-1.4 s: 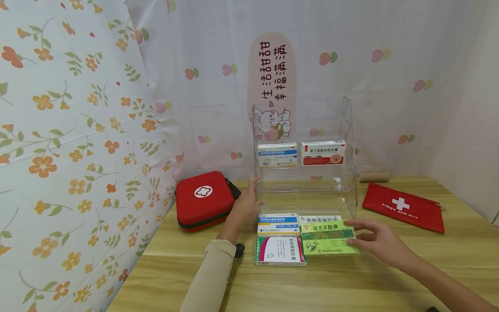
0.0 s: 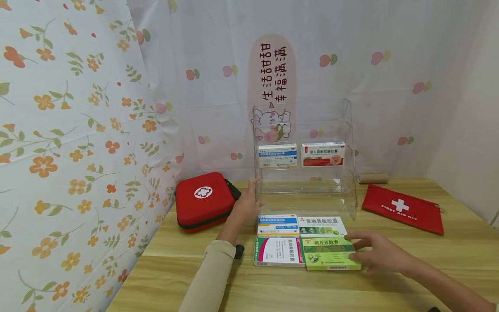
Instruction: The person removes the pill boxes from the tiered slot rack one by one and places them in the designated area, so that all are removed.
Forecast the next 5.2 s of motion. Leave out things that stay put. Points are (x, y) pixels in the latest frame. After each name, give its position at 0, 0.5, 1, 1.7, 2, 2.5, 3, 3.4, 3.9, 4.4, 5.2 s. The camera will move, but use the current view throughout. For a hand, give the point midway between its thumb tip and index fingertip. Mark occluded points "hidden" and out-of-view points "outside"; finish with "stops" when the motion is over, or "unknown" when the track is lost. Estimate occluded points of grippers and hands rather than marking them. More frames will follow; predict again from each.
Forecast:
right hand: (350, 249) (350, 249) (350, 249) (353, 248) (351, 242) (346, 224) (340, 193) (341, 179) (338, 167) (335, 158) (334, 154)

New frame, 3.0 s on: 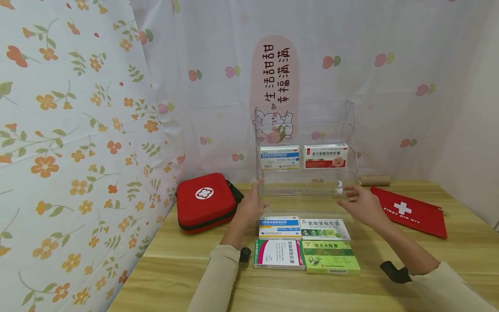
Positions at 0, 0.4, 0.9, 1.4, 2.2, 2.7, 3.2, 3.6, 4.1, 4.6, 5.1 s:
red and white pill box: (325, 156) (325, 156) (325, 156) (325, 156) (324, 156) (321, 156) (320, 154) (320, 152) (320, 152) (323, 144) (323, 144)
right hand: (343, 195) (344, 181) (340, 169) (338, 160) (336, 156) (331, 156) (333, 153) (336, 148) (334, 151) (336, 143) (335, 143)

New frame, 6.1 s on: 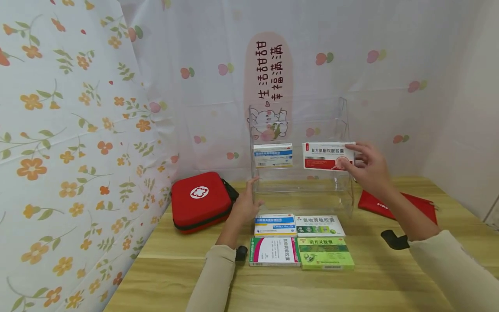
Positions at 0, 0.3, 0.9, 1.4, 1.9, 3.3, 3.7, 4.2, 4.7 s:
red and white pill box: (329, 156) (329, 160) (331, 173) (338, 185) (350, 198) (369, 219) (369, 221) (367, 225) (364, 227)
right hand: (345, 154) (348, 160) (354, 172) (362, 183) (376, 195) (392, 209) (389, 213) (385, 222) (379, 226)

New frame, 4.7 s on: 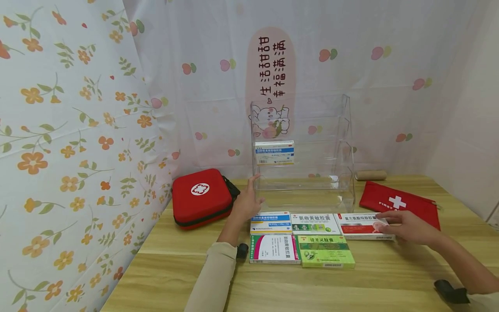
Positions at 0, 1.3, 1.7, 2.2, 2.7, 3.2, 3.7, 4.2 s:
right hand: (381, 225) (379, 215) (370, 212) (354, 204) (345, 193) (330, 182) (317, 169) (308, 165)

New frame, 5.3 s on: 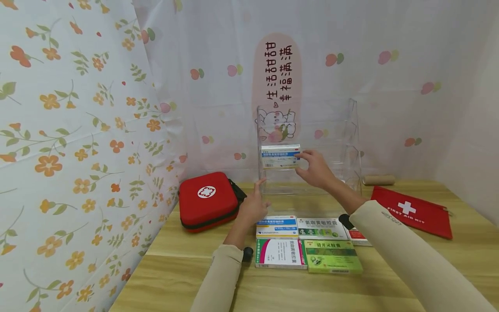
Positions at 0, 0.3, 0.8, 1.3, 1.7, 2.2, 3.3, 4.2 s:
blue and white pill box: (281, 156) (281, 155) (279, 155) (279, 155) (280, 154) (283, 149) (291, 151) (297, 165)
right hand: (299, 163) (296, 163) (295, 162) (294, 161) (295, 159) (294, 151) (304, 154) (313, 167)

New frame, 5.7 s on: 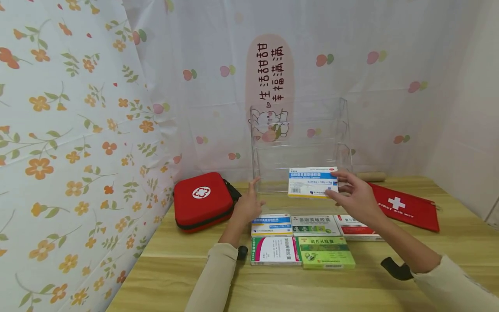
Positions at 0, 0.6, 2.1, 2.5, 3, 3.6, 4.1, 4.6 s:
blue and white pill box: (313, 182) (325, 194) (364, 224) (373, 233) (380, 240) (384, 249) (381, 251) (380, 252)
right hand: (331, 183) (345, 194) (390, 221) (399, 228) (406, 233) (408, 240) (403, 245) unknown

